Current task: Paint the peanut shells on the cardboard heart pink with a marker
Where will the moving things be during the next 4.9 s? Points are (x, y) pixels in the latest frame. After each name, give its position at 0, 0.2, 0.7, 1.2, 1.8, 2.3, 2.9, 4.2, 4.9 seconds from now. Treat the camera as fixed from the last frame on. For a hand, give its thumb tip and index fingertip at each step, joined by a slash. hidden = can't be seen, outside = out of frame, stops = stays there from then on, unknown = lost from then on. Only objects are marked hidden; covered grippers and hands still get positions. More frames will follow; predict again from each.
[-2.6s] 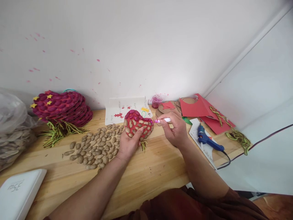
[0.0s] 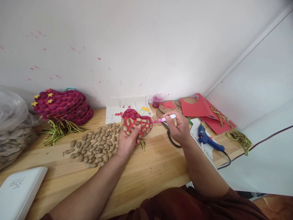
white and pink marker: (166, 119) (166, 117) (168, 117) (166, 118) (171, 115) (173, 113) stops
right hand: (167, 116)/(164, 118) (169, 115)/(165, 115) (170, 114)/(167, 115) (168, 116)/(164, 117) (175, 113)/(170, 114) (178, 110)/(172, 112) stops

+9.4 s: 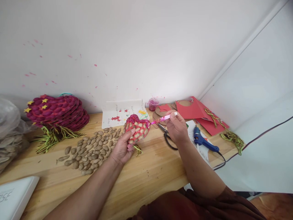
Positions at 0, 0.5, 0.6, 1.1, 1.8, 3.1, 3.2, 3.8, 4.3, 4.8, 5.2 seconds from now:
right hand: (172, 112)/(167, 115) (174, 113)/(168, 115) (173, 114)/(168, 116) (174, 114)/(168, 116) (174, 117)/(168, 118) (174, 117)/(169, 117) (175, 116)/(169, 118) (174, 118)/(169, 118) (173, 119)/(167, 120) stops

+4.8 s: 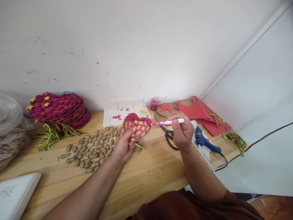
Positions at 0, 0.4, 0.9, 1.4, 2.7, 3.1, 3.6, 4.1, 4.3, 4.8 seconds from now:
white and pink marker: (170, 122) (170, 122) (172, 121) (171, 119) (164, 122) (167, 112) (157, 97) (159, 97) (160, 98) (167, 98)
right hand: (175, 120)/(169, 120) (175, 120)/(169, 120) (177, 118)/(171, 119) (176, 115)/(170, 117) (164, 121)/(161, 121) (170, 108)/(167, 110) (156, 96)/(156, 100) (158, 95)/(158, 99) (159, 96)/(158, 99) (169, 93)/(166, 98)

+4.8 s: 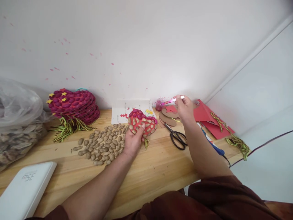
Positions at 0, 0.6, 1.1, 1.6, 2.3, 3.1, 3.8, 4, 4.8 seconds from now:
white and pink marker: (174, 100) (168, 117) (167, 118) (165, 120) stops
right hand: (176, 95)/(172, 99) (168, 115)/(166, 117) (166, 116)/(163, 117) (165, 118)/(162, 120) (164, 119)/(162, 120) (163, 121)/(161, 122) (161, 123)/(159, 124) (162, 122)/(160, 123) (164, 120)/(161, 122)

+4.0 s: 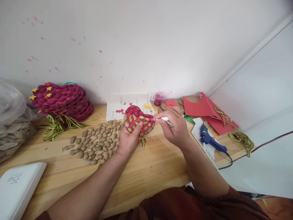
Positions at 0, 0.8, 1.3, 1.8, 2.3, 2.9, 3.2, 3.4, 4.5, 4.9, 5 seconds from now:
white and pink marker: (162, 119) (163, 118) (164, 117) (165, 116) (165, 116) (167, 116) (168, 114) stops
right hand: (160, 118)/(157, 120) (162, 117)/(159, 119) (164, 116)/(161, 117) (165, 115)/(162, 117) (165, 115)/(161, 116) (167, 114)/(164, 116) (169, 111)/(165, 113) (169, 111)/(166, 113) (168, 112)/(164, 115) (169, 112)/(165, 113) (170, 111)/(166, 113)

